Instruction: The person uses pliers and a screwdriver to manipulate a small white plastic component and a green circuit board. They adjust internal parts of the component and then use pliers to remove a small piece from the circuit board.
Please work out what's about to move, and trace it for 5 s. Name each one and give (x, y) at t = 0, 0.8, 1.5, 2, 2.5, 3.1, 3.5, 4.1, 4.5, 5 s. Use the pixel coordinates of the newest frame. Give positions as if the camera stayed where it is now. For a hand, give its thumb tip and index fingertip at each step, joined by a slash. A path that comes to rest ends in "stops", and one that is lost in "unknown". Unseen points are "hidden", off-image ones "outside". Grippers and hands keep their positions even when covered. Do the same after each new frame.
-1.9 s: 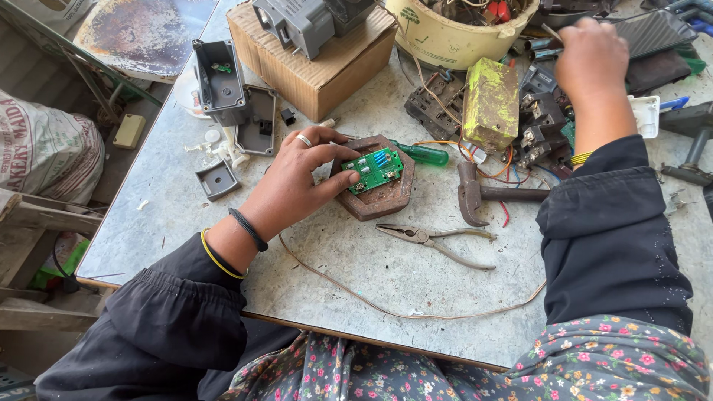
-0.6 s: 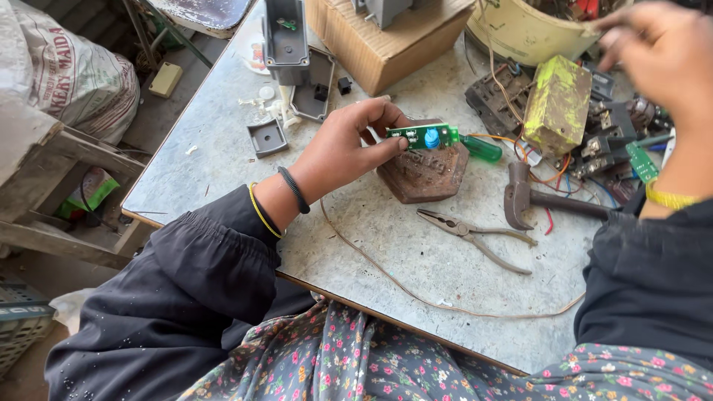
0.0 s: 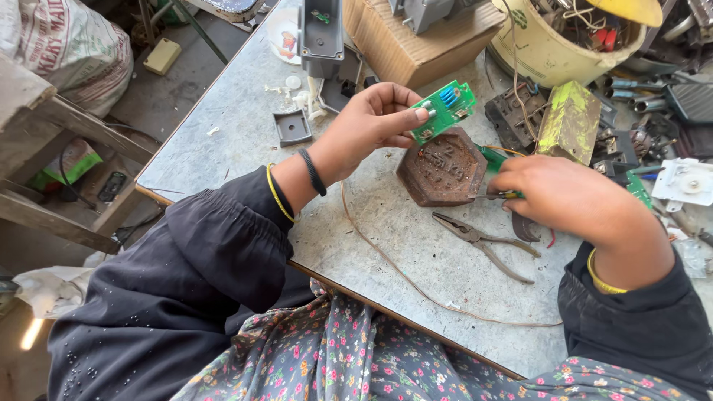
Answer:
green circuit board with blue discs: (442, 111) (491, 110) (490, 163) (490, 168) (489, 161) (501, 175) (495, 171) (497, 175) (500, 171) (500, 186)
metal long-nose pliers: (476, 236) (475, 236) (557, 225) (524, 232) (527, 233) (510, 229) (505, 228) (510, 227) (514, 233) (516, 227)
green screwdriver with yellow collar: (508, 195) (537, 195) stops
left hand: (422, 114)/(423, 105) (484, 111)/(492, 109) (495, 174)/(501, 155) (500, 199)/(517, 152) (494, 189)/(512, 150) (505, 195)/(524, 166) (503, 190)/(520, 163) (508, 194)/(521, 163) (510, 187)/(529, 162) (499, 176)/(521, 191)
right hand: (504, 212)/(490, 185) (492, 250)/(492, 228) (560, 243)/(569, 225) (524, 245)/(532, 222) (527, 245)/(510, 237) (516, 249)/(491, 230) (516, 246)/(485, 233) (514, 252)/(486, 223) (508, 249)/(485, 247) (516, 239)/(521, 213)

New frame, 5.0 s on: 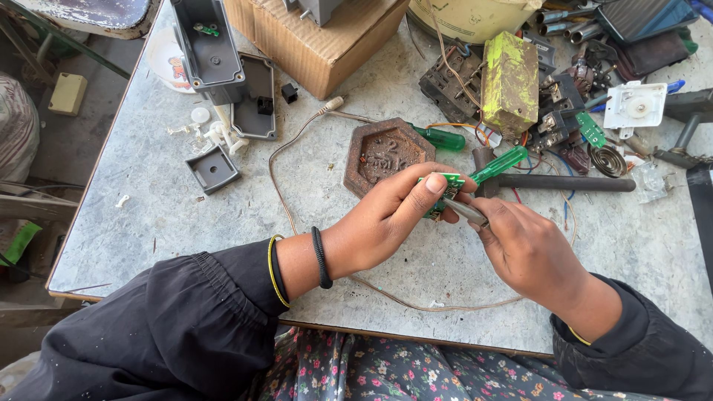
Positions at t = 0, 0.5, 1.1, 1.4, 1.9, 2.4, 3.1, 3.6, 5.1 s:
green circuit board with blue discs: (443, 189) (430, 179) (436, 170) (440, 180) (441, 190) (454, 196) (457, 212) (456, 202) (440, 209)
metal long-nose pliers: (475, 215) (470, 217) (465, 228) (466, 227) (463, 223) (475, 223) (485, 227) (481, 214) (485, 203)
left hand: (439, 183)/(467, 186) (421, 162)/(455, 161) (433, 177)/(460, 149) (443, 195)/(468, 165) (453, 215)/(466, 168) (465, 225)/(483, 164) (458, 218)/(488, 168) (465, 233)/(492, 168) (450, 197)/(468, 180)
right hand: (477, 227)/(476, 200) (472, 240)/(450, 226) (471, 249)/(439, 223) (474, 246)/(444, 235) (468, 244)/(447, 247) (483, 239)/(467, 263) (504, 240)/(485, 276) (473, 235)/(472, 235) (505, 201)/(504, 185)

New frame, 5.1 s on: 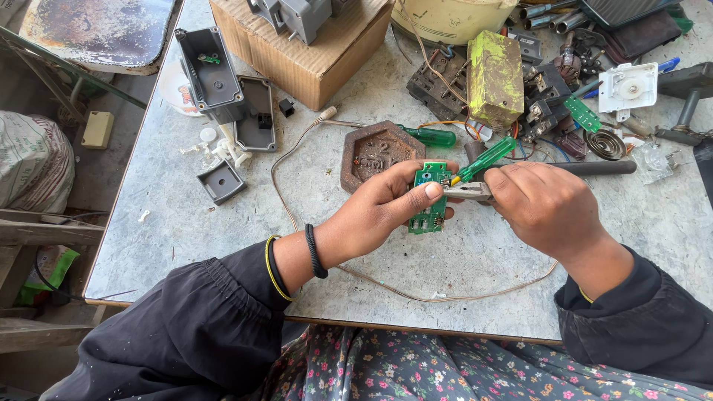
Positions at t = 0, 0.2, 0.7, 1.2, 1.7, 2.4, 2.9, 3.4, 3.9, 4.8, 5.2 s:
green circuit board with blue discs: (429, 199) (429, 201) (431, 198) (441, 203) (419, 179) (409, 182) (394, 166) (374, 129) (176, 66) (194, 151) (194, 151)
metal long-nose pliers: (477, 192) (476, 193) (480, 191) (494, 184) (494, 181) (470, 197) (464, 193) (458, 197) (460, 206) (464, 226) (460, 226)
left hand: (434, 187)/(455, 170) (433, 185)/(457, 173) (429, 174)/(462, 169) (426, 175)/(465, 165) (409, 154)/(446, 143) (418, 162)/(436, 141) (397, 142)/(410, 120) (389, 137)/(391, 84) (195, 49)/(171, 27) (249, 109)/(167, 20) (244, 102)/(175, 16)
right hand: (497, 187)/(492, 172) (496, 187)/(493, 173) (482, 201)/(485, 176) (490, 207)/(470, 206) (490, 195)/(474, 204) (468, 216)/(457, 219) (464, 215)/(455, 193) (471, 220)/(457, 184) (476, 225)/(462, 197) (482, 239)/(471, 215) (484, 237)/(478, 220)

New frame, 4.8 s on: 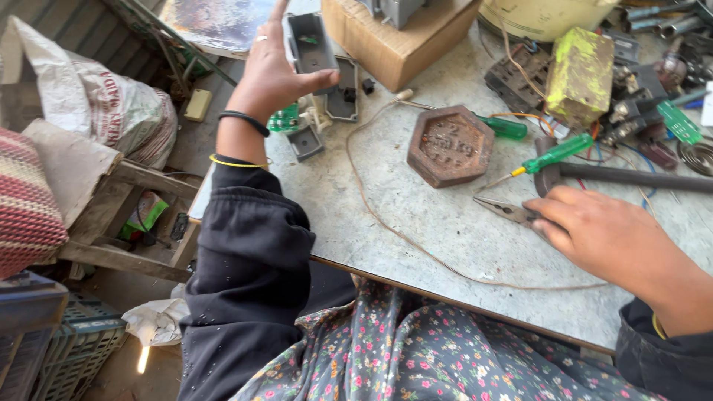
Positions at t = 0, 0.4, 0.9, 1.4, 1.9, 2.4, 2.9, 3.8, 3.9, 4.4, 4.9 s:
metal long-nose pliers: (519, 215) (515, 214) (516, 221) (501, 215) stops
green screwdriver with yellow collar: (544, 160) (544, 160) (544, 160) (544, 160) (544, 160) (526, 157) (599, 126) (569, 139) (566, 139) outside outside
open gray plastic enclosure: (311, 47) (309, 33) outside (292, 22) (304, 38) stops
yellow-green socket box: (579, 76) (579, 76) (579, 76) (579, 76) (579, 76) (579, 76) (579, 76) (579, 76) (579, 76) (615, 78) (599, 99)
left hand: (332, 82)/outside (328, 75)/outside outside (320, 48)/(275, 8) outside (298, 13)/outside (295, 8)/outside (455, 116)/(448, 86) (453, 113)/(445, 87) (446, 116)/(438, 93) (451, 128)/(447, 92)
right hand: (537, 227)/(528, 204) (539, 226)/(535, 209) (531, 230)/(530, 206) (524, 226)/(521, 210) (551, 180)/(553, 156) (548, 176)/(534, 147) (601, 151)/(605, 120) (571, 134)/(582, 117) (569, 127)/(578, 115) (702, 77)/(709, 86) (698, 92)/(702, 94)

